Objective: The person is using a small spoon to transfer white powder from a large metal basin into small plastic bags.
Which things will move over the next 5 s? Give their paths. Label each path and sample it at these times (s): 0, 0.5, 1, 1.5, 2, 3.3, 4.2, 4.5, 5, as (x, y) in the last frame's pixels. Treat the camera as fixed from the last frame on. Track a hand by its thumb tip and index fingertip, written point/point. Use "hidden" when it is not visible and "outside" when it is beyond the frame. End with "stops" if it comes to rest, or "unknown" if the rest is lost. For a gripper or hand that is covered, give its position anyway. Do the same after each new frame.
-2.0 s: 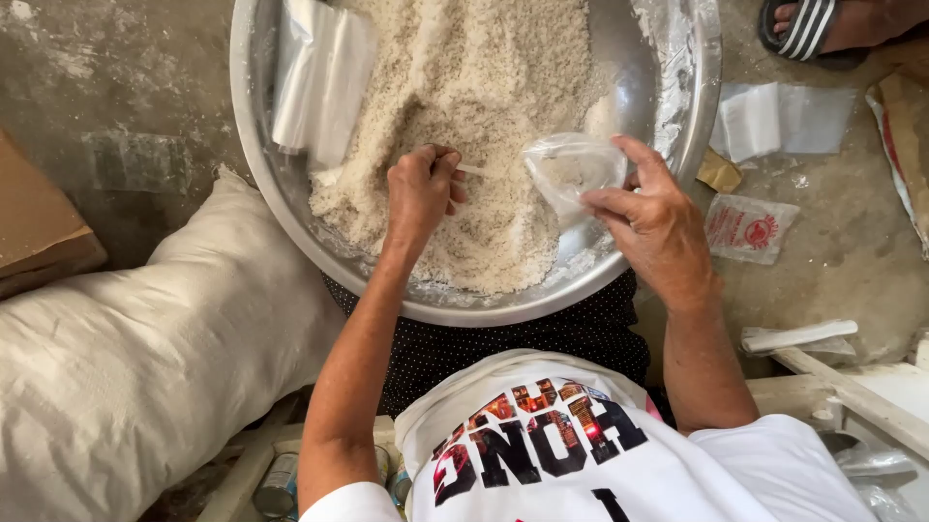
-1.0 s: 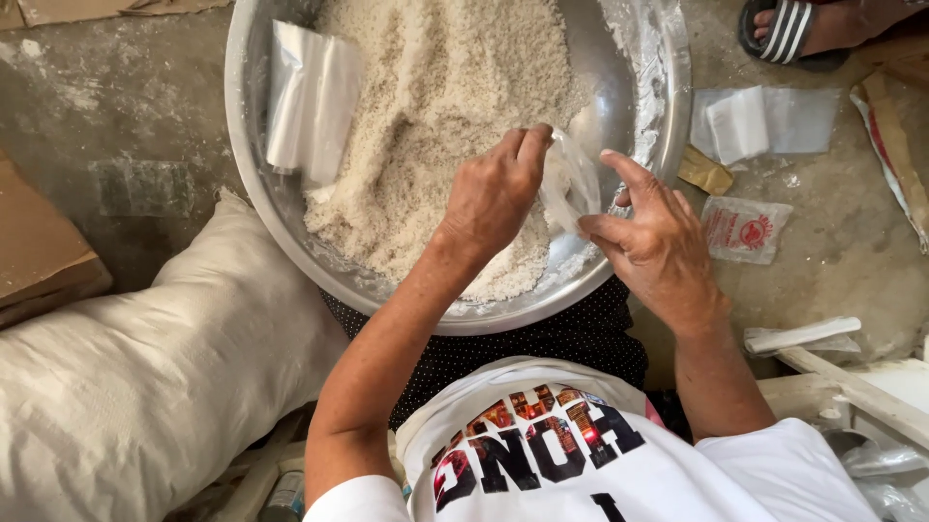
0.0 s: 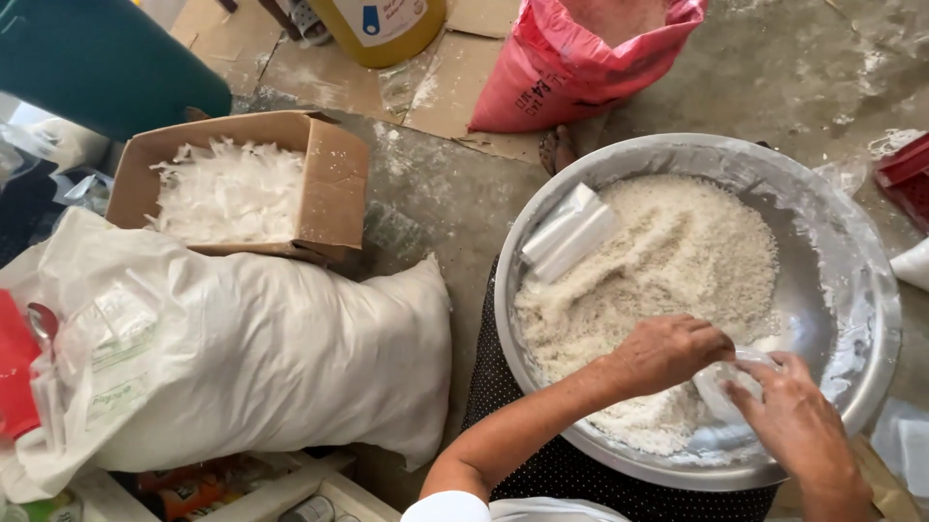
small white plastic spoon: (745, 357) (633, 302) (654, 320) (663, 313) (732, 358) (588, 359) (704, 346) (735, 359) (667, 354)
small clear open plastic bag: (730, 386) (738, 382) stops
left hand: (728, 357)/(728, 348) (622, 289)/(620, 286) (646, 305)/(643, 309) (638, 290)/(634, 293) (723, 368)/(730, 364) (581, 350)/(573, 355) (687, 336)/(682, 339) (722, 363)/(719, 360) (655, 297)/(643, 294)
right hand: (719, 383)/(737, 358) (760, 424)/(751, 408) (760, 412)/(746, 401) (765, 407)/(753, 398) (765, 406)/(753, 396) (757, 407)/(753, 397) (766, 413)/(748, 398) (770, 418)/(752, 405) (773, 416)/(759, 402)

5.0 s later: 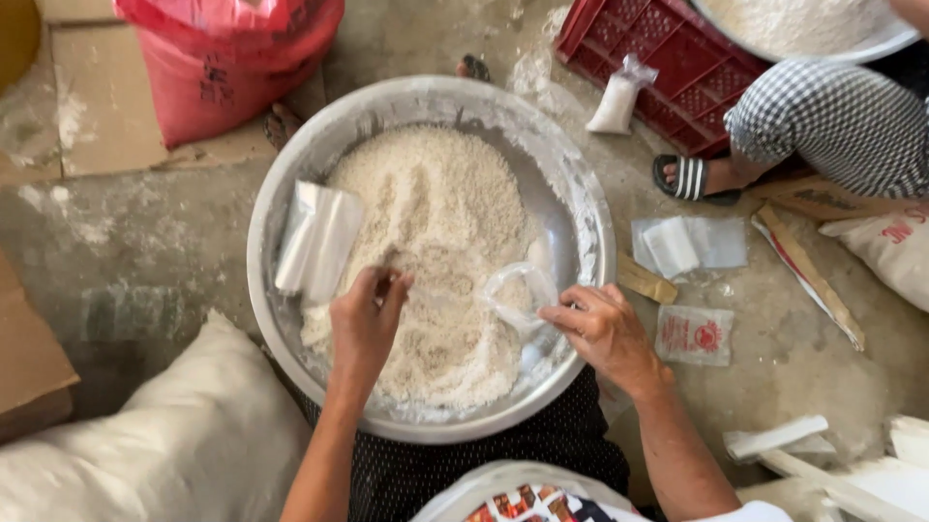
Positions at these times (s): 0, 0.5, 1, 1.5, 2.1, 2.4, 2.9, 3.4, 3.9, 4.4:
small white plastic spoon: (460, 311) (428, 322) (449, 286) (503, 285) (444, 318) (438, 312) (425, 295) (411, 277) (435, 305) (475, 276)
left hand: (412, 278)/(401, 279) (429, 305)/(422, 309) (441, 270)/(439, 274) (494, 289)/(489, 285) (439, 301)/(441, 308) (426, 290)/(426, 295) (516, 294)/(515, 289) (400, 263)/(393, 271) (423, 289)/(423, 291) (459, 262)/(459, 262)

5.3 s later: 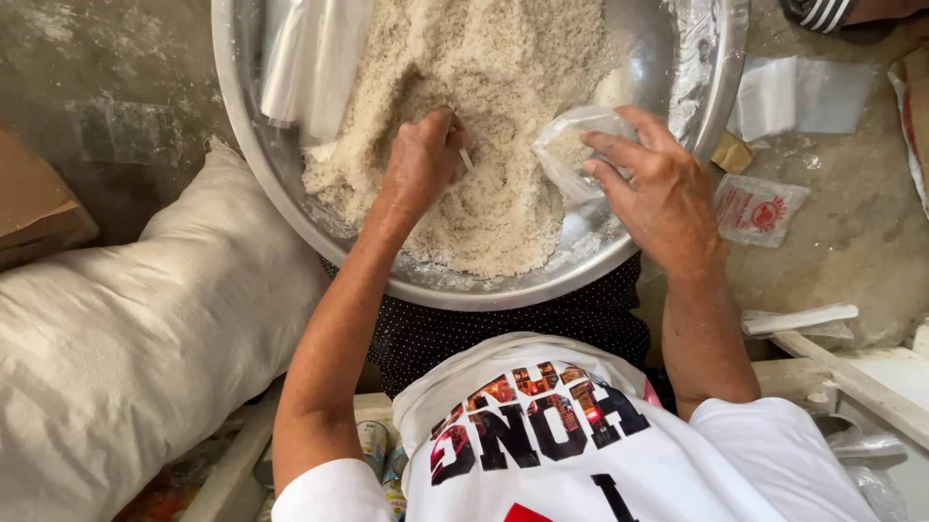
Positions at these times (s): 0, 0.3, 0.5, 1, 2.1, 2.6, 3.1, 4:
small white plastic spoon: (466, 160) (463, 163) (476, 154) hidden (451, 164) (519, 129) (535, 136) (467, 144)
small clear open plastic bag: (578, 152) (580, 157) (579, 154) (595, 140) (585, 154) (585, 153) (591, 155) (580, 150)
left hand: (465, 141)/(466, 145) (454, 135)/(452, 138) (458, 120)/(457, 125) (586, 154)/(599, 148) (445, 143)/(440, 146) (498, 99)/(497, 100) (498, 122)/(499, 119) (448, 115)/(445, 121)
right hand: (593, 166)/(588, 149) (612, 174)/(602, 138) (609, 171)/(599, 135) (608, 167)/(608, 129) (605, 171)/(602, 135) (604, 176)/(603, 130) (600, 174)/(606, 132) (600, 160)/(606, 140)

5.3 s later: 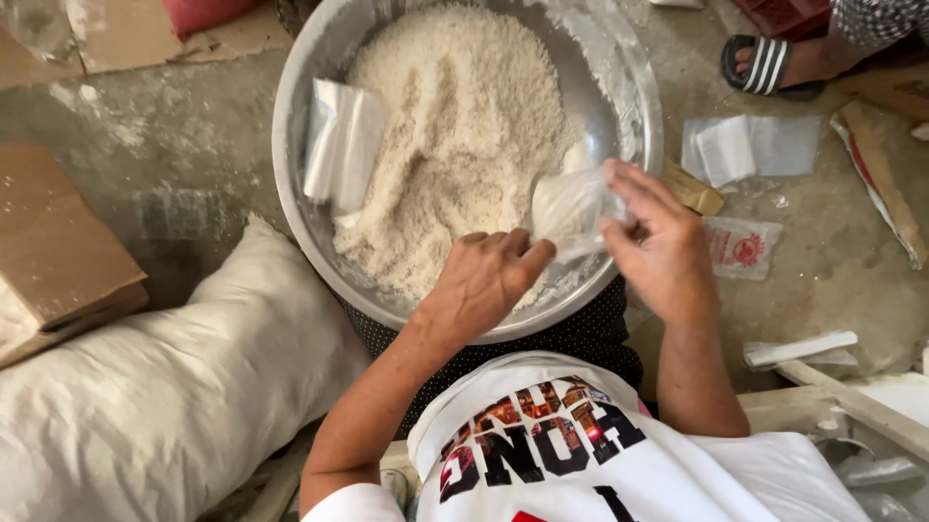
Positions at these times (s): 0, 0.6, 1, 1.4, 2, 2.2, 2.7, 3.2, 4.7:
small white plastic spoon: hidden hidden hidden hidden (429, 191) (421, 164) (445, 176) (492, 190) (497, 190)
small clear open plastic bag: (573, 212) (555, 194) (553, 190) (553, 201) (537, 198) stops
left hand: (528, 257)/(535, 265) (510, 233)/(531, 216) (520, 230)/(541, 208) (513, 218)/(517, 213) (411, 194)/(412, 184) (402, 175)/(395, 169) (423, 178)/(421, 178) (468, 199)/(465, 192) (472, 204)/(470, 200)
right hand: (609, 227)/(600, 186) (587, 207)/(576, 165) (578, 209)/(553, 163) (562, 239)/(553, 231) (563, 223)/(558, 206) (567, 214)/(564, 193) (557, 221)/(551, 200) (560, 218)/(557, 186) (562, 217)/(564, 180)

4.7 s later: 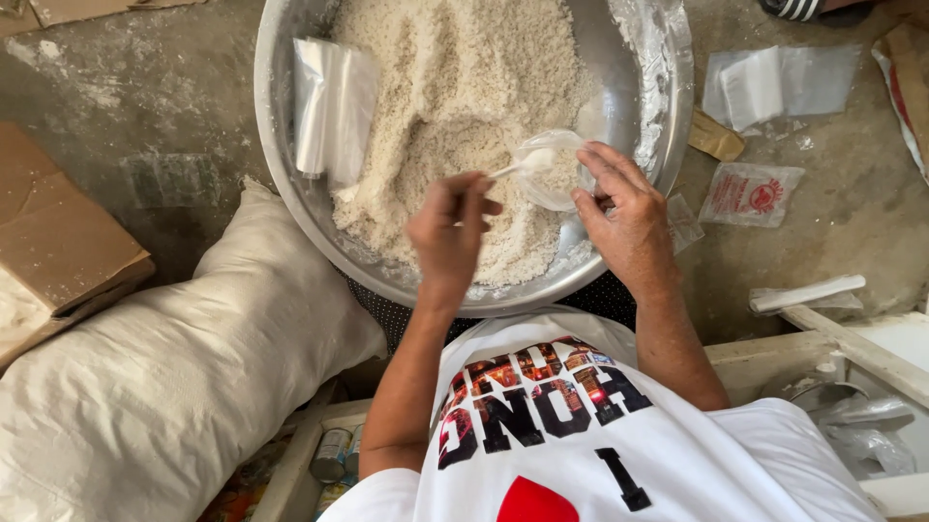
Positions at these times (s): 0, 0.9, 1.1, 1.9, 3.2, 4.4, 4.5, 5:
small white plastic spoon: (509, 170) (459, 152) (457, 154) (496, 174) (533, 173) (442, 129) (450, 136) (527, 174)
left hand: (482, 185)/(480, 181) (440, 155)/(439, 154) (431, 158)/(430, 157) (472, 200)/(472, 196) (524, 193)/(527, 187) (414, 136)/(412, 138) (418, 146)/(418, 145) (509, 196)/(513, 192)

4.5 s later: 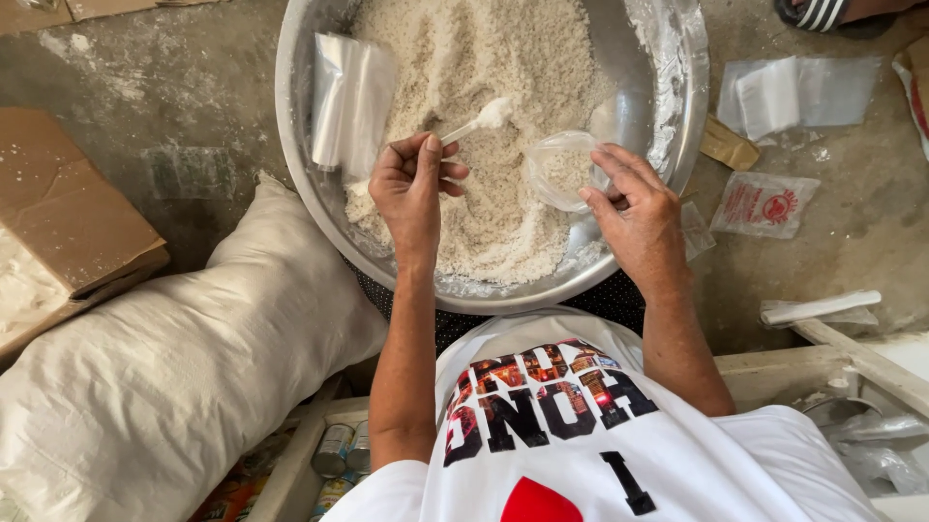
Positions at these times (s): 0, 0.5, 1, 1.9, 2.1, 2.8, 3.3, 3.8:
small white plastic spoon: (463, 130) (538, 170) (443, 112) (514, 156) (545, 172) (439, 117) (469, 140) (507, 166)
left hand: (431, 139)/(431, 139) (519, 192)/(524, 188) (427, 125)/(425, 123) (491, 167)/(491, 171) (535, 192)/(538, 186) (425, 113)/(427, 114) (437, 152)/(437, 153) (480, 194)/(482, 191)
right hand: (586, 191)/(594, 156) (585, 191)/(596, 153) (579, 186)/(574, 161) (581, 184)/(586, 143) (583, 184)/(588, 143) (590, 195)/(595, 155) stops

